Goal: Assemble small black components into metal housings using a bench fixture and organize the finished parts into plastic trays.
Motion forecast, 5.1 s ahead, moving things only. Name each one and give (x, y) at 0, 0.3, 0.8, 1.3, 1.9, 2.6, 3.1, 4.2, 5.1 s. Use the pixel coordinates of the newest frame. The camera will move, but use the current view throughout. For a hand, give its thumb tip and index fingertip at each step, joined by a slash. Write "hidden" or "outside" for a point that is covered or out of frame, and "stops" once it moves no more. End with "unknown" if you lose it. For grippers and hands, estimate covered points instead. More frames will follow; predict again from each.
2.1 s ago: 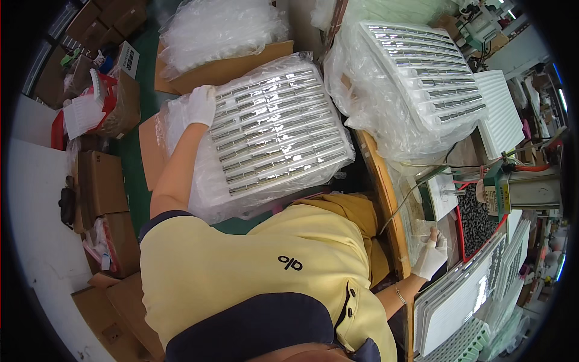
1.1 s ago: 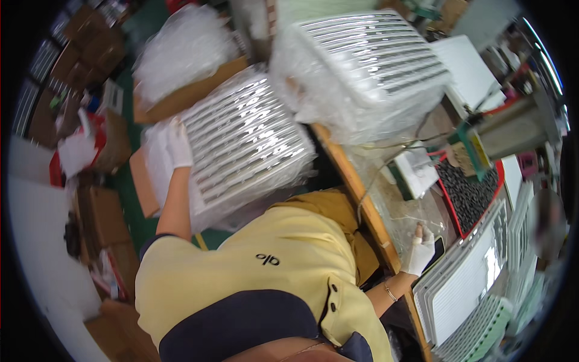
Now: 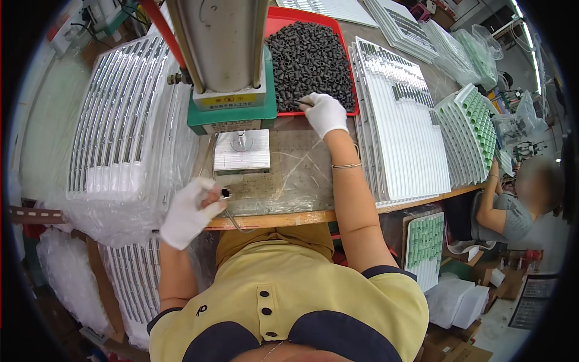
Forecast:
curved metal tweezers: (304, 102) (295, 102) (308, 148) (405, 104) (380, 113) (277, 169) (244, 133) (298, 180) (306, 115)
bunch of silver metal tubes: (223, 194) (258, 165) (283, 155) (287, 164) (275, 161) (263, 169) (203, 136) hidden (211, 190)
short silver metal sleeve: hidden hidden hidden hidden (380, 102) (275, 161) hidden hidden hidden
left hand: (223, 204)/(216, 191) (258, 175)/(252, 166) (284, 163)/(278, 155) (289, 174)/(286, 164) (274, 171)/(270, 161) (272, 177)/(260, 163) (216, 136)/(210, 129) (124, 191)/(117, 178) (214, 194)/(211, 183)
right hand: (305, 105)/(308, 103) (297, 103)/(299, 102) (317, 154)/(316, 148) (400, 104)/(407, 107) (368, 109)/(370, 106) (266, 174)/(272, 158) (242, 141)/(253, 135) (300, 186)/(304, 167) (316, 120)/(316, 115)

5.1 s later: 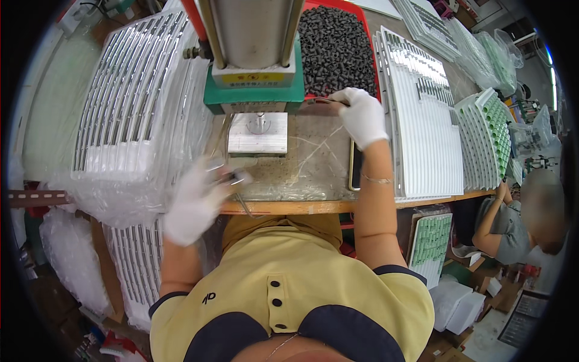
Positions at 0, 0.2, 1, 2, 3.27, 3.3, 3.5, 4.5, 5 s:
curved metal tweezers: (326, 100) (328, 137) (403, 107) (350, 156) (261, 123) (265, 124) (287, 160) (342, 119) (318, 96)
bunch of silver metal tubes: (222, 174) (278, 145) (285, 139) (268, 159) (209, 135) (210, 138) (241, 172) (76, 166) (60, 177)
left hand: (224, 178)/(221, 166) (283, 157)/(276, 149) (300, 154)/(297, 145) (284, 170)/(281, 157) (222, 140)/(223, 138) (223, 144)/(224, 142) (249, 177)/(246, 167) (82, 165)/(77, 166) (68, 176)/(72, 177)
right hand: (336, 106)/(336, 101) (339, 138)/(338, 129) (402, 110)/(398, 105) (341, 151)/(347, 138) (260, 132)/(269, 115) (262, 135)/(273, 115) (277, 169)/(283, 143) (341, 122)/(344, 119) (321, 96)/(324, 97)

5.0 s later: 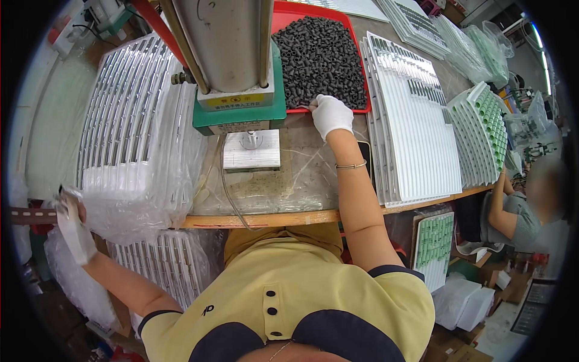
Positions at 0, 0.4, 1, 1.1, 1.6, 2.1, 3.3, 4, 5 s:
curved metal tweezers: (309, 107) (320, 115) (377, 158) (417, 136) (436, 131) (453, 127) (250, 133) (282, 177) (336, 111)
bunch of silver metal tubes: (63, 197) (249, 165) (301, 171) (299, 178) (299, 159) (285, 159) (218, 130) (255, 189) (67, 177)
left hand: (72, 196)/(75, 197) (257, 177)/(251, 165) (314, 185)/(307, 177) (313, 195)/(307, 185) (308, 172)/(309, 157) (305, 171)/(300, 158) (230, 131)/(226, 127) (272, 198)/(260, 191) (74, 181)/(71, 176)
right hand: (312, 107)/(316, 108) (329, 120)/(330, 118) (388, 164)/(390, 159) (420, 144)/(420, 141) (443, 119)/(448, 121) (447, 123)/(445, 124) (256, 139)/(260, 130) (270, 184)/(269, 177) (338, 113)/(341, 111)

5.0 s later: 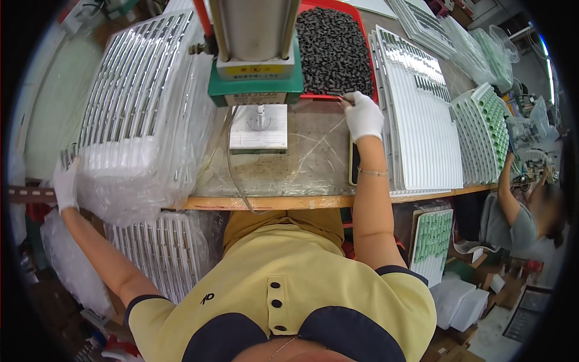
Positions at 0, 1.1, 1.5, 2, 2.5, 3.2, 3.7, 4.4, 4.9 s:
curved metal tweezers: (344, 100) (320, 133) (386, 127) (409, 149) (458, 150) (447, 178) (318, 171) (298, 174) (265, 113)
bunch of silver metal tubes: (68, 157) (271, 140) (274, 156) (273, 161) (274, 156) (280, 144) (250, 165) (262, 166) (236, 112)
white grooved tray of short metal sleeves: (421, 107) (421, 107) (421, 107) (421, 107) (417, 136) (421, 125) stops
short silver metal sleeve: hidden hidden hidden hidden hidden (451, 172) (310, 162) (289, 164) hidden
left hand: (74, 160)/(72, 156) (288, 150)/(280, 139) (290, 165)/(284, 154) (288, 173)/(283, 159) (291, 170)/(284, 156) (295, 157)/(290, 144) (270, 179)/(264, 167) (286, 175)/(278, 161) (254, 120)/(244, 110)
right hand: (346, 102)/(348, 100) (324, 135)/(326, 129) (375, 144)/(390, 139) (412, 160)/(416, 163) (451, 149)/(456, 149) (438, 165)/(440, 160) (301, 175)/(306, 158) (287, 178)/(295, 157) (265, 119)/(274, 109)

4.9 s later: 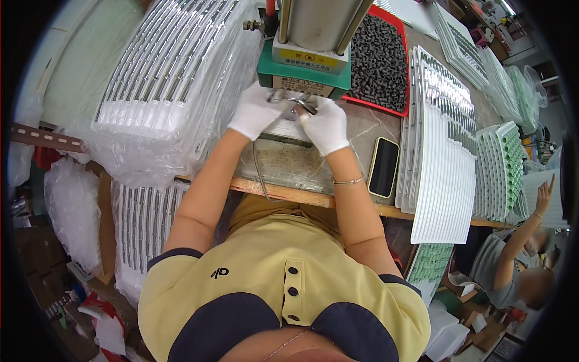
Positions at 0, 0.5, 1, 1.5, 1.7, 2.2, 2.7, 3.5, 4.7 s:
curved metal tweezers: (302, 104) (310, 134) (317, 168) (311, 198) (336, 185) (310, 187) (276, 196) (289, 182) (322, 224)
bunch of silver metal tubes: (274, 96) (256, 132) (293, 179) (283, 228) (287, 235) (310, 238) (302, 246) (313, 243) (310, 248)
left hand: (290, 107)/(282, 96) (269, 143)/(264, 133) (305, 181)/(290, 173) (291, 227)/(292, 219) (293, 248)/(294, 229) (313, 205)/(315, 196) (293, 195)/(307, 200) (299, 234)/(307, 220) (306, 243)/(312, 235)
right hand: (301, 109)/(312, 102) (299, 125)/(314, 106) (305, 173)/(308, 166) (302, 206)/(306, 195) (325, 189)/(331, 182) (314, 198)/(302, 180) (277, 215)/(270, 202) (284, 196)/(277, 188) (331, 203)/(321, 204)

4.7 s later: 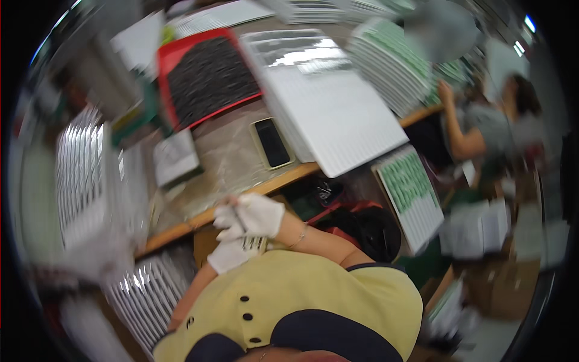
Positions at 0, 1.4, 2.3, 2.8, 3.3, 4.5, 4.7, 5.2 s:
curved metal tweezers: (237, 215) (264, 132) (263, 134) (266, 135) (266, 137) stops
bunch of silver metal tubes: (254, 243) outside outside stops
left hand: (262, 245)/(262, 235) (220, 356)/(211, 355) (198, 357)/(190, 355) (191, 361)/outside outside outside outside outside
right hand: (231, 195)/(224, 200) (254, 129)/(249, 128) (255, 127)/(250, 127) (258, 128)/(252, 127) (259, 129)/(251, 129) stops

